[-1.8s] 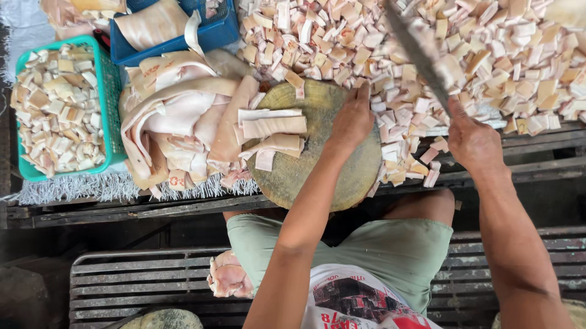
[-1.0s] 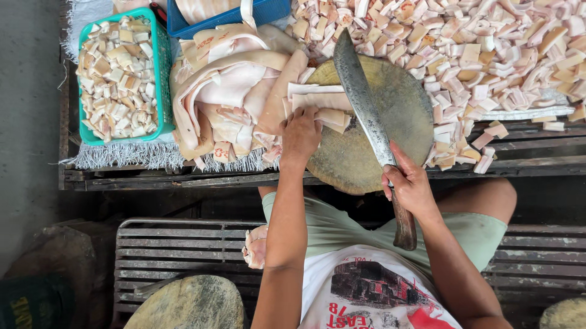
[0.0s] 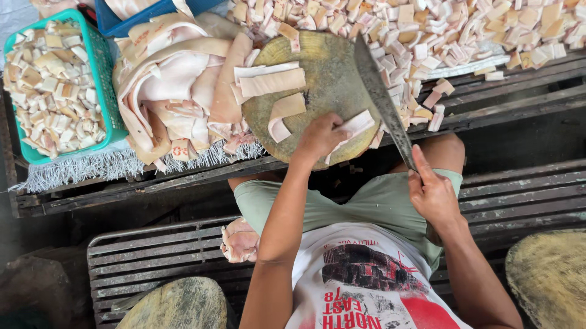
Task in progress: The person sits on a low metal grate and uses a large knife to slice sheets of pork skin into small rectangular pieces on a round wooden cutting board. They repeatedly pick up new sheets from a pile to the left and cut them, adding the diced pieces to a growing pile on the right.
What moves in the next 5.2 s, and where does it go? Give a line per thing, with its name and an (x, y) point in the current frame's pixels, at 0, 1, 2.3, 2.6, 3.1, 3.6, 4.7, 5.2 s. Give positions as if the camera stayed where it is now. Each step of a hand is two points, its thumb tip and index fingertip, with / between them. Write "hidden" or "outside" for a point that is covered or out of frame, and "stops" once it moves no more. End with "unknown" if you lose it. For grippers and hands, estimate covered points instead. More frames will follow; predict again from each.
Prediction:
large knife: (392, 119) (424, 103) (366, 130) (396, 120) (366, 144) (418, 63) (374, 139) (380, 128)
pork skin strip: (351, 131) (346, 134) (341, 140) (342, 139) (340, 140) hidden hidden hidden
curled pork skin strip: (285, 110) (285, 110) (285, 110) (285, 110) (285, 107) (295, 111) (339, 137) (337, 138)
left hand: (348, 135)/(340, 125) (327, 135)/(326, 131) (333, 138)/(330, 133) (333, 140)/(326, 136) (291, 131)/(282, 118) (288, 120)/(286, 117) (325, 143)/(325, 139) (324, 145)/(326, 138)
right hand: (412, 175)/(417, 144) (426, 178)/(438, 157) (404, 192)/(399, 162) (412, 193)/(420, 169) (409, 201)/(404, 171) (443, 121)/(442, 95) (408, 196)/(402, 163) (408, 193)/(409, 163)

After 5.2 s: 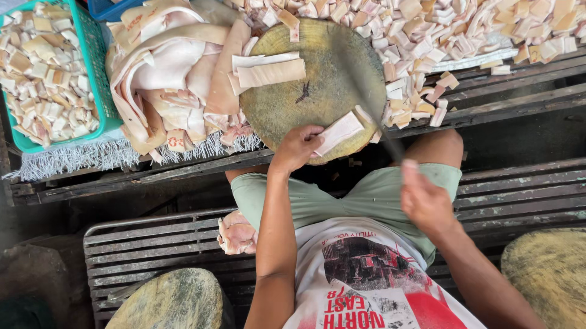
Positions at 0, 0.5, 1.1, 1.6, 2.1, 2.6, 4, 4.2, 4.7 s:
large knife: (381, 123) (375, 123) (353, 138) (361, 131) (366, 136) (354, 150) (374, 124) (370, 130) (368, 132)
curled pork skin strip: (337, 133) (336, 136) (331, 140) (331, 135) (329, 138) (326, 143) hidden hidden hidden
tan pork skin strip: (271, 73) (271, 73) (271, 73) (271, 73) (271, 73) (271, 73) (348, 138) (345, 141) (338, 146)
left hand: (323, 139)/(325, 132) (321, 139)/(321, 133) (321, 140)/(318, 138) (321, 136)/(319, 134) (321, 139)/(316, 139) (297, 131)/(294, 135) (329, 154)/(341, 142) (333, 163)/(336, 143) (321, 172)/(322, 153)
right hand: (407, 190)/(410, 160) (404, 189)/(406, 163) (393, 201)/(386, 168) (397, 196)/(391, 165) (398, 193)/(399, 171) (399, 200)/(392, 171) (403, 181)/(405, 152) (402, 182)/(399, 153) (403, 192)/(396, 160)

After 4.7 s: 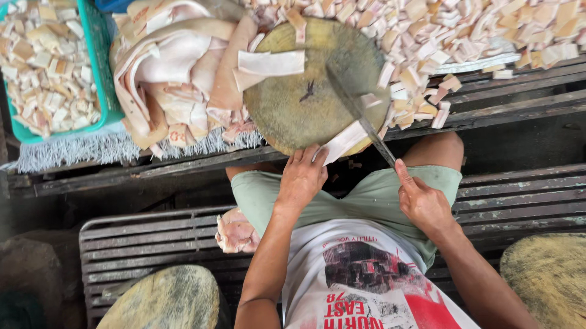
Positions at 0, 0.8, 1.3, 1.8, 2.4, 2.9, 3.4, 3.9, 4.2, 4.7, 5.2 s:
large knife: (370, 131) (400, 106) (384, 116) (382, 120) (375, 123) (364, 134) (380, 101) (406, 77) (414, 95) (388, 121) (369, 137)
tan pork skin strip: (342, 143) (336, 145) (336, 147) (337, 143) (335, 141) (330, 146) hidden hidden hidden hidden hidden
white pork skin strip: (271, 63) (271, 63) (271, 63) (271, 63) (271, 63) (271, 63) (264, 50) (283, 55) (305, 78) (352, 125) (341, 139)
left hand: (323, 170)/(325, 150) (327, 153)/(320, 143) (325, 149)/(322, 143) (325, 143)/(324, 135) (326, 144)/(322, 140) (309, 137)/(307, 131) (272, 90)/(272, 63) (278, 77)/(277, 58) (302, 89)/(300, 89) (349, 140)/(345, 120) (328, 166)/(324, 144)
right hand: (404, 191)/(398, 159) (427, 189)/(436, 165) (414, 187)/(419, 162) (413, 187)/(416, 160) (412, 193)/(414, 167) (401, 195)/(402, 167) (416, 148)/(407, 128) (425, 125)/(426, 98) (425, 142)/(427, 117) (409, 178)/(413, 149) (401, 197)/(400, 168)

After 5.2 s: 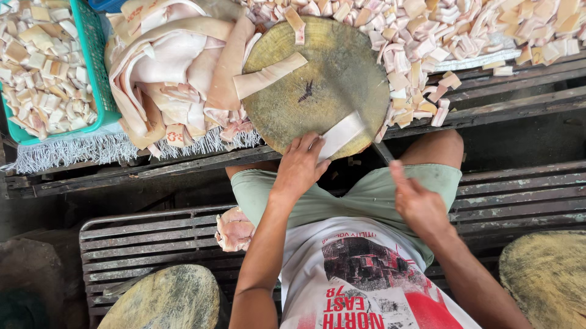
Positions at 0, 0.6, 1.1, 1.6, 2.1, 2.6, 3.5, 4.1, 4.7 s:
large knife: (368, 133) (358, 132) (356, 142) (367, 132) (393, 103) (355, 131) (356, 136) (356, 133) (351, 142)
white pork skin strip: (339, 135) (326, 141) (327, 142) (327, 141) (329, 135) (330, 132) (325, 141) (322, 142) (318, 152)
left hand: (327, 162)/(322, 140) (298, 169)/(306, 155) (301, 167)/(308, 155) (306, 162)/(313, 149) (334, 155)/(317, 133) (330, 154)/(323, 137) (314, 158)/(313, 151) (307, 161)/(314, 151) (307, 161)/(309, 156)
right hand: (400, 192)/(399, 163) (399, 196)/(390, 161) (394, 198)/(388, 169) (399, 188)/(399, 170) (421, 180)/(429, 156) (398, 192)/(391, 163) (399, 197)/(391, 168) (398, 190)/(391, 166) (396, 201)/(390, 176)

